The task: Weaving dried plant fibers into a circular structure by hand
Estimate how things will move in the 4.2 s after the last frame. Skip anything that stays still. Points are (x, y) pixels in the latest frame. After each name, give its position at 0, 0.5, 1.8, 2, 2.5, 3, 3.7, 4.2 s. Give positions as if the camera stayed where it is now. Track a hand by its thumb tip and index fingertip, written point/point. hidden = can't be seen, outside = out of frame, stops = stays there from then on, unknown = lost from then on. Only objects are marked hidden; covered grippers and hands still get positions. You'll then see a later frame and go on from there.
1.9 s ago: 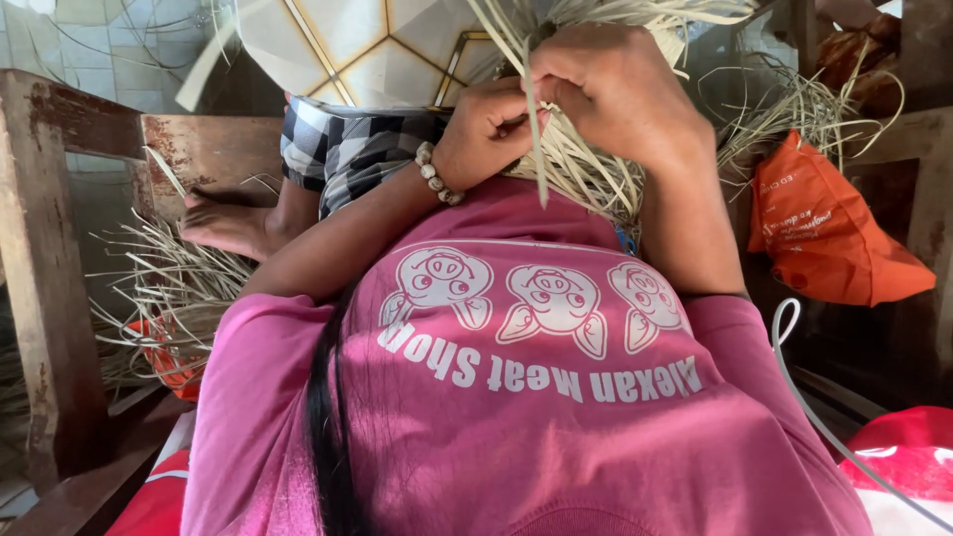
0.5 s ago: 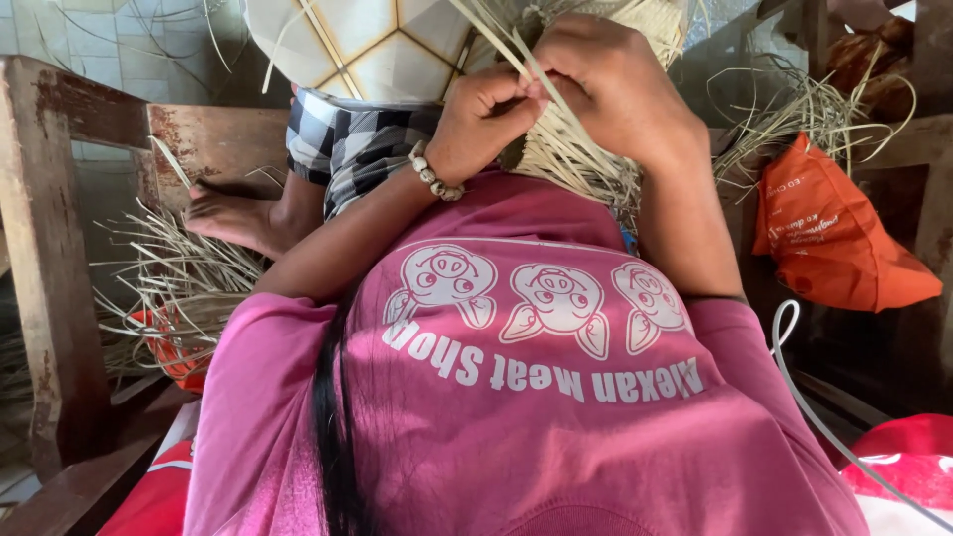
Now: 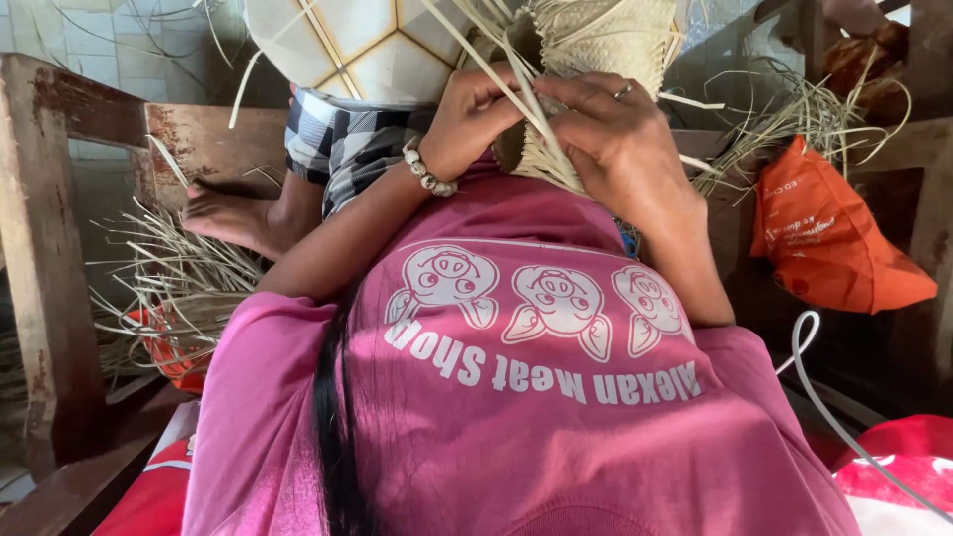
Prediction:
woven straw basket with loose fiber ends: (588, 82) (603, 91) (598, 90) (600, 94) (595, 90) (596, 94) (591, 94) (609, 92)
left hand: (540, 98)/(546, 105) (530, 79)/(536, 90) (531, 99)/(529, 101) (541, 100)/(535, 98) (540, 95)/(526, 113) (542, 96)/(540, 110) (548, 96)/(530, 118) (547, 96)/(556, 99)
right hand: (549, 132)/(555, 141) (592, 113)/(606, 116) (558, 111)/(555, 124) (554, 68)/(540, 84) (560, 54)/(557, 52) (542, 82)/(535, 97) (585, 40)/(581, 70) (590, 152)/(602, 146)

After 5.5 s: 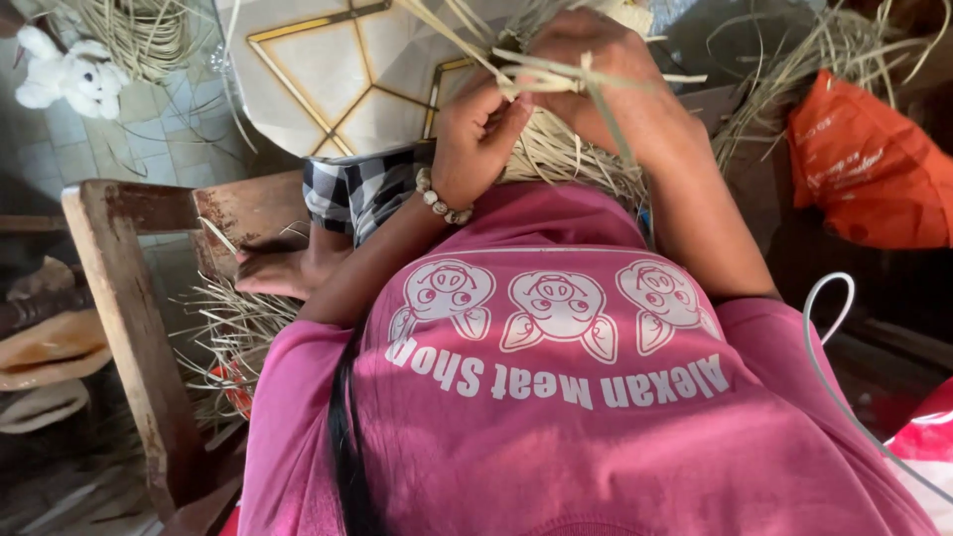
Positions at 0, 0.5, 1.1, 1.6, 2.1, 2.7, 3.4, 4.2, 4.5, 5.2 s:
woven straw basket with loose fiber ends: (584, 97) (579, 106) (589, 114) (590, 108) (591, 114) (583, 121) (577, 117) (569, 126) stops
left hand: (529, 98)/(536, 94) (531, 100)/(514, 115) (528, 97)/(530, 98) (528, 100)/(532, 72) (530, 98)/(506, 123) (539, 107)/(538, 119) (534, 107)/(522, 129) (507, 127)/(503, 126) (513, 131)/(507, 133) (496, 126)/(513, 117)
right hand: (524, 90)/(531, 87) (561, 115)/(569, 114) (565, 120)/(567, 115) (565, 116)/(548, 123) (636, 49)/(575, 96) (526, 111)/(540, 119) unknown

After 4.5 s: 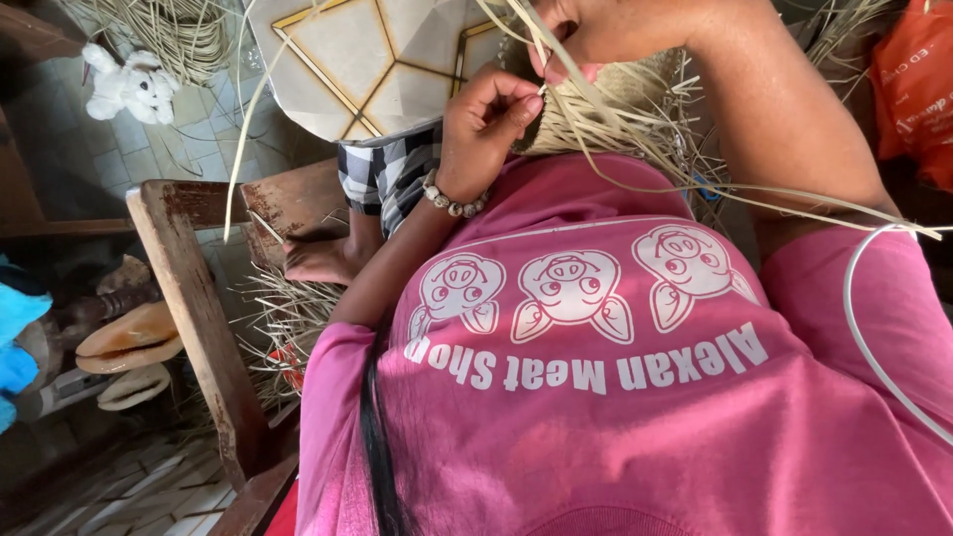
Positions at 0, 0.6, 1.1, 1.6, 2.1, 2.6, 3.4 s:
left hand: (538, 99)/(532, 102) (519, 96)/(537, 84) (544, 74)/(537, 78) (547, 73)/(544, 74) (538, 80)/(540, 70) (528, 63)/(529, 57) (535, 76)/(524, 71)
right hand: (580, 75)/(548, 84) (553, 66)/(552, 74) (544, 55)/(564, 72) (541, 67)/(530, 70) (570, 146)/(566, 137) (593, 143)/(564, 147) (488, 59)/(496, 69)

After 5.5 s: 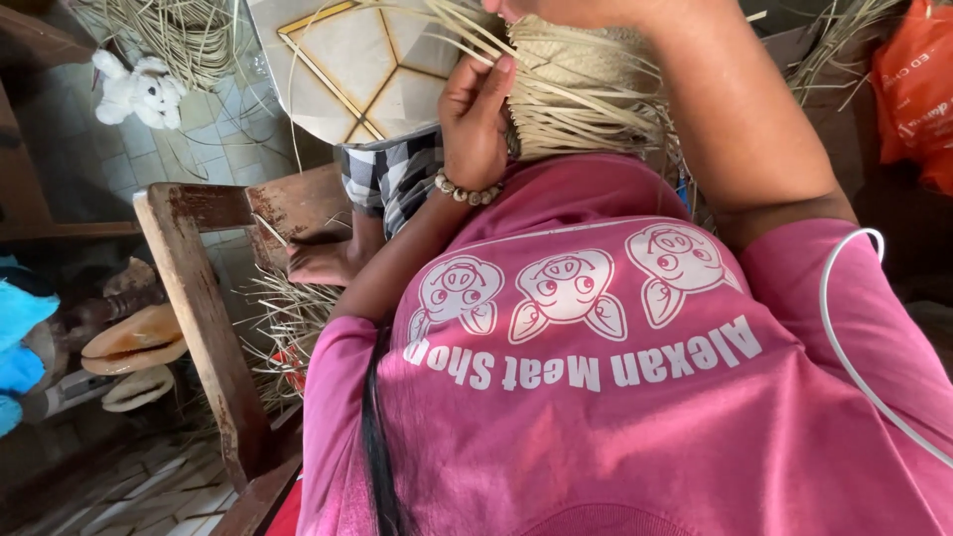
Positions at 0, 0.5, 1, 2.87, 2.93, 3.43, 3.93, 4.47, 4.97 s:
woven straw basket with loose fiber ends: (584, 80) (585, 80) (583, 78) (590, 80) (592, 80) (594, 81) (606, 64) (587, 72) (572, 77)
left hand: (506, 63)/(511, 78) (524, 61)/(521, 57) (533, 60)/(522, 54) (540, 65)/(528, 36) (541, 66)/(529, 37) (533, 65)/(531, 51) (541, 61)/(529, 59) (514, 85)/(510, 100) (498, 102)/(498, 112)

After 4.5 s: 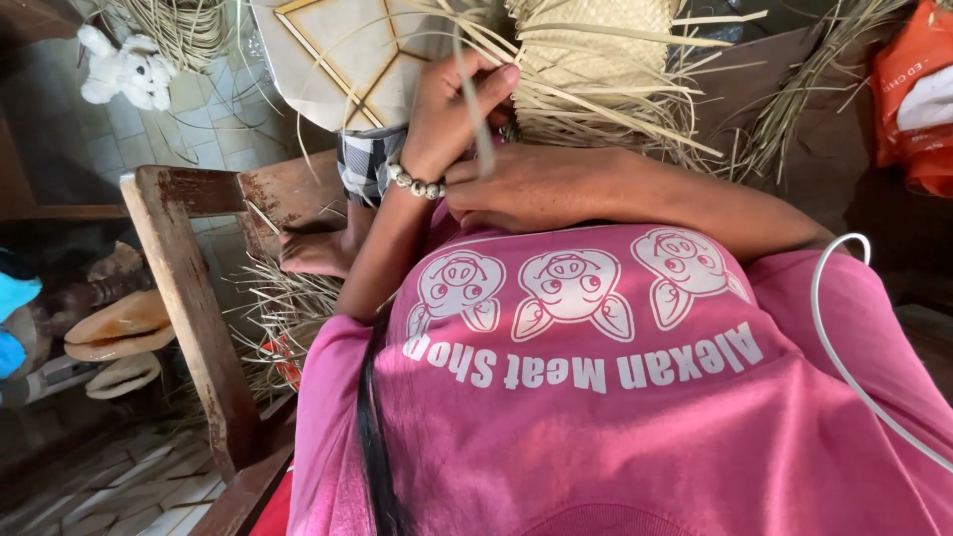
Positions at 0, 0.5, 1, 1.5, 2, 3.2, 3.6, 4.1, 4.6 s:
woven straw basket with loose fiber ends: (593, 63) (577, 67) (578, 65) (584, 65) (586, 63) (595, 57) (596, 58) (598, 73) (609, 77)
left hand: (518, 74)/(512, 89) (500, 91)/(500, 101) (502, 89)/(501, 97) (507, 89)/(508, 97) (515, 89)/(507, 105) (523, 90)/(523, 104) (529, 98)/(532, 86) (559, 91)/(543, 75) (565, 81)/(556, 84)
right hand: (464, 230)/(478, 217) (548, 57)/(532, 56) (566, 64)/(593, 75) (559, 97)/(577, 96) (610, 53)/(593, 87) (570, 125)/(548, 123) (524, 80)/(522, 84) (536, 65)/(500, 78) (552, 34)/(545, 51)

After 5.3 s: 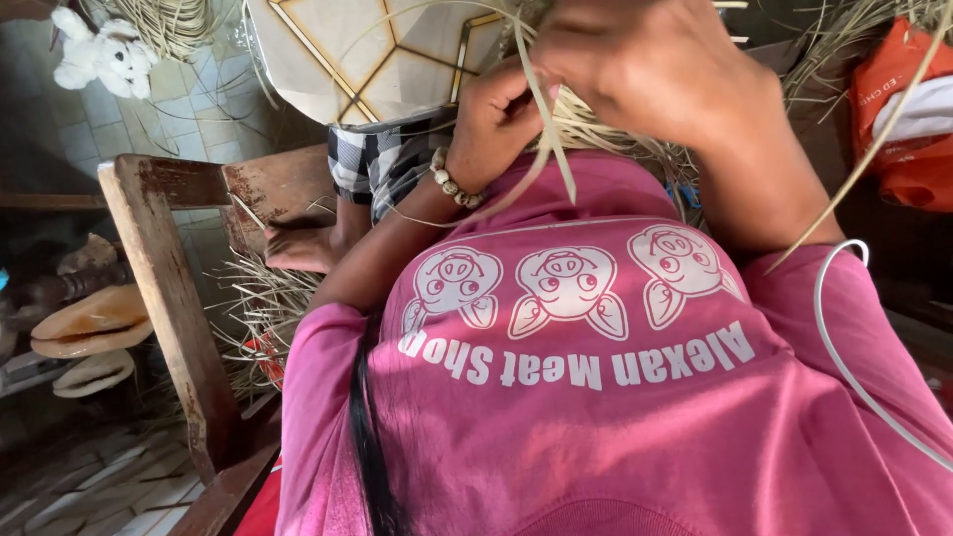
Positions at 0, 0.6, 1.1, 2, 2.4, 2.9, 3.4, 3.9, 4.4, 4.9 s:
woven straw basket with loose fiber ends: (608, 80) (615, 77) (614, 67) (616, 69) (604, 75) (605, 74) (607, 62) (610, 70) (609, 59) (617, 56)
left hand: (557, 89)/(538, 108) (551, 82)/(555, 90) (543, 76)/(554, 69) (550, 86)/(550, 79) (545, 72)/(545, 77) (559, 82)/(538, 105) (547, 80)/(551, 84) (554, 67)/(559, 60) (544, 57)/(552, 54) (555, 63)/(558, 70)
right hand: (566, 48)/(560, 73) (627, 53)/(625, 82) (564, 100)/(566, 89) (566, 52)/(554, 75) (578, 31)/(551, 42) (550, 52)/(544, 54) (584, 116)/(576, 100) (588, 58)/(600, 73) (553, 85)/(553, 77) (564, 95)/(565, 93)

